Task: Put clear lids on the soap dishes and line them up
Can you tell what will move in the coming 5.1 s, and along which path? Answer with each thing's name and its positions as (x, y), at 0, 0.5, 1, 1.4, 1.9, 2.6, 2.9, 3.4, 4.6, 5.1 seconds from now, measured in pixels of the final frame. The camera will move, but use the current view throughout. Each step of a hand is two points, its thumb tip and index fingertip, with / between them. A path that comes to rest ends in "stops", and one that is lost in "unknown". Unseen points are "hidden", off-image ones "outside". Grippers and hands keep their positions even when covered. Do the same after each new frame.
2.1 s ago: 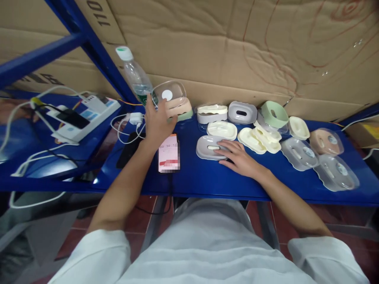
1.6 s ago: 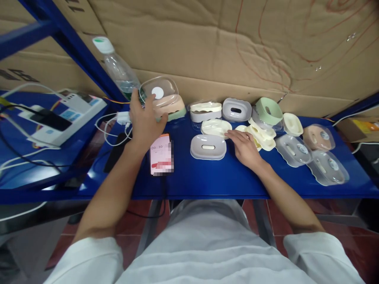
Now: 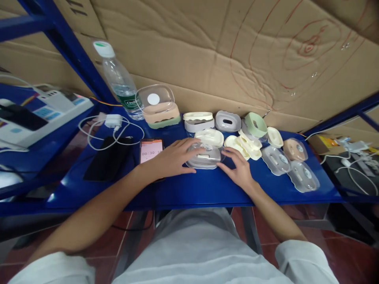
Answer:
gray soap dish: (204, 159) (201, 160) (201, 159) (201, 160) (225, 166) (322, 179) (319, 176) stops
clear lid with sticker: (204, 152) (201, 154) (202, 153) (201, 154) (227, 160) (323, 176) (320, 173) stops
clear lid with sticker: (155, 99) (155, 99) (155, 99) (155, 99) (155, 99) (156, 98) (156, 98) (156, 99) (203, 150) (200, 156)
left hand: (195, 168)/(206, 151) (195, 165)/(197, 157) (193, 169)/(201, 154) (193, 170)/(204, 149) (195, 166)/(202, 138) (151, 116)/(136, 92) (151, 113)/(140, 96) (153, 114)/(147, 104) (183, 147)/(183, 153) (168, 126)/(168, 114)
right hand: (219, 163)/(221, 153) (213, 168)/(207, 156) (213, 168)/(207, 157) (211, 171)/(208, 157) (232, 179)/(238, 158) (311, 186)/(329, 178) (333, 188)/(348, 176) (191, 173)/(184, 160) (210, 158)/(202, 149) (203, 169)/(198, 158)

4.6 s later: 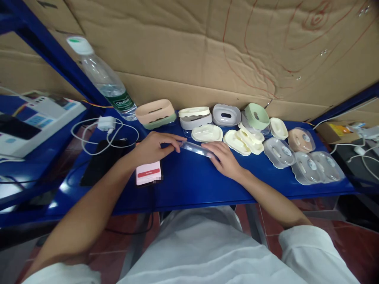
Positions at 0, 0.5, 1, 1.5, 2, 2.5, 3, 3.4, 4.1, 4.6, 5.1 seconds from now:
clear lid with sticker: (197, 149) (195, 155) (195, 161) (200, 159) (197, 166) stops
peach soap dish: (155, 111) (158, 110) (161, 108) (177, 119) (184, 133) (180, 125) (191, 125) (198, 134) (199, 140) (204, 148) (198, 144)
cream drain tray: (207, 133) (207, 133) (207, 133) (207, 133) (207, 133) (206, 138) (210, 139) (201, 152) (203, 154) (210, 161) (197, 144)
left hand: (177, 146)/(179, 153) (161, 125)/(160, 112) (159, 123)/(162, 117) (173, 133)/(175, 130) (180, 144)/(180, 143) (172, 134)/(174, 129) (179, 137)/(183, 131) (185, 143)/(189, 138) (183, 151)/(190, 140) (185, 155)/(196, 147) (178, 147)/(188, 142)
right hand: (208, 156)/(199, 147) (201, 168)/(195, 157) (198, 178)/(197, 161) (202, 173)/(201, 159) (209, 157)/(205, 151) (210, 153)/(206, 147) (219, 146)/(214, 141) (218, 153)/(214, 147) (215, 157)/(211, 149) (217, 155)/(216, 137) (215, 158)/(218, 141)

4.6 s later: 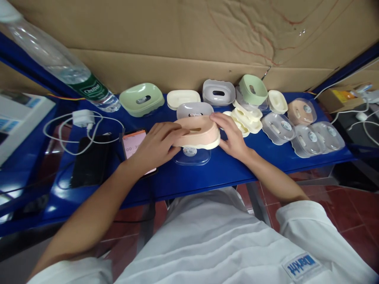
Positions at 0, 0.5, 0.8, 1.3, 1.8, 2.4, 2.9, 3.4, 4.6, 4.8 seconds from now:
clear lid with sticker: (191, 155) (191, 155) (189, 151) (220, 127) (198, 135) (191, 138) (192, 136) (192, 138) (322, 94) (313, 102)
peach soap dish: (196, 132) (188, 128) (158, 102) (195, 137) (193, 146) (191, 144) (191, 142) (191, 144) (320, 99) (310, 107)
cream drain tray: (204, 145) (188, 128) (190, 131) (194, 137) (194, 145) hidden hidden hidden hidden hidden
left hand: (177, 142)/(188, 133) (168, 135)/(177, 128) (155, 118)/(149, 108) (176, 150)/(189, 142) (184, 160)/(186, 151) (186, 154)/(194, 132) (185, 151)/(194, 131) (186, 152)/(195, 130) (186, 146)/(193, 140) (184, 144)/(192, 139)
right hand: (211, 138)/(208, 118) (209, 141)/(210, 123) (197, 170)/(187, 149) (220, 122)/(212, 122) (208, 141)/(200, 129) (201, 156)/(188, 140) (200, 153)/(188, 139) (200, 153)/(189, 141) (307, 107)/(335, 96) (301, 109)/(332, 98)

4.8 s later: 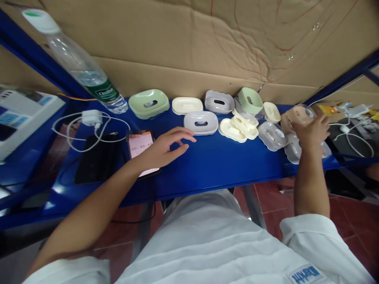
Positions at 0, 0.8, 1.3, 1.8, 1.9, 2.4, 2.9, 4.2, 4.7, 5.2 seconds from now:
gray soap dish: (201, 123) (193, 124) (203, 144) (196, 142) (194, 143) (188, 139) (191, 139) (171, 123) stops
cream drain tray: (232, 130) (222, 136) (204, 158) (196, 143) (194, 143) (188, 139) hidden hidden hidden hidden
clear lid with sticker: hidden (203, 121) (203, 121) (203, 121) (203, 121) (212, 124) (193, 132) (170, 116) stops
cream drain tray: (245, 128) (245, 128) (245, 128) (245, 128) (245, 128) (245, 128) (245, 128) (230, 126) (202, 139) (199, 144)
gray soap dish: (219, 102) (219, 102) (219, 102) (219, 102) (219, 102) (219, 102) (219, 102) (219, 102) (219, 102) (220, 113)
left hand: (188, 146)/(196, 142) (182, 135)/(183, 131) (192, 154)/(196, 152) (188, 154)/(192, 151) (188, 154)/(186, 151) (185, 149)/(182, 140) (189, 148)/(189, 127) (183, 141)/(189, 129) (190, 155)/(187, 149) (188, 157)/(187, 152)
right hand: (292, 121)/(318, 112) (214, 144)/(213, 140) (211, 155)/(207, 146) (204, 158)/(196, 149) (205, 156)/(197, 144) (216, 135)/(213, 123) (205, 148)/(195, 136) (217, 140)/(212, 131) (222, 124)/(220, 109) (220, 131)/(217, 126)

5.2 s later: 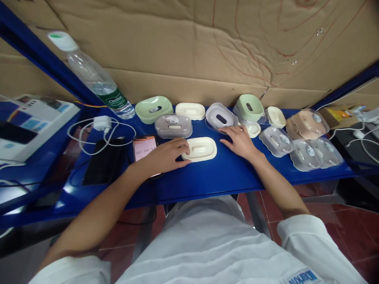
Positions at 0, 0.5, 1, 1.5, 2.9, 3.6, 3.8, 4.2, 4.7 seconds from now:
cream drain tray: (190, 111) (190, 111) (190, 111) (190, 111) (193, 104) (207, 164) (211, 167) (238, 158) (236, 157)
cream drain tray: (199, 149) (199, 148) (200, 151) (204, 147) (198, 151) (199, 141) stops
gray soap dish: (221, 118) (222, 118) (216, 137) (203, 147) (199, 150) (200, 140) stops
clear lid with sticker: hidden hidden (222, 121) (222, 121) (222, 121) (222, 121) (222, 121) (222, 121) (210, 118)
left hand: (189, 161)/(189, 156) (189, 160)/(189, 156) (190, 157)/(195, 137) (193, 159)/(195, 143) (191, 160)/(192, 149) (188, 148)/(189, 145) (187, 150)/(190, 147) (188, 152)/(190, 149) (190, 153)/(193, 129)
right hand: (222, 136)/(219, 130) (226, 130)/(225, 126) (222, 137)/(219, 128) (215, 140)/(208, 133) (204, 118)/(203, 116) (221, 177)/(216, 174) (226, 179)/(221, 176) (242, 149)/(239, 141) (225, 126)/(223, 127)

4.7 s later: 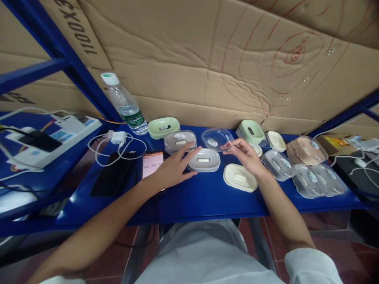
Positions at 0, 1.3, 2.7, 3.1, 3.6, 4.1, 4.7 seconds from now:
cream drain tray: (240, 177) (240, 177) (240, 177) (230, 176) (207, 172) (204, 177) (202, 172)
gray soap dish: (204, 160) (201, 159) (215, 143) stops
clear lid with sticker: (217, 140) (202, 155) (215, 138) stops
green soap dish: (251, 132) (251, 132) (251, 132) (251, 132) (251, 131) (200, 163) (202, 164)
left hand: (195, 170)/(200, 148) (193, 168)/(197, 151) (194, 166)/(199, 151) (197, 174)/(202, 166) (195, 178)/(194, 177) (193, 172)/(199, 162) (193, 173)/(199, 166)
right hand: (230, 148)/(228, 148) (210, 169)/(200, 159) (221, 155)/(217, 142) (216, 167)/(221, 171) (246, 137)/(249, 131) (209, 177)/(204, 173) (204, 183)/(201, 165)

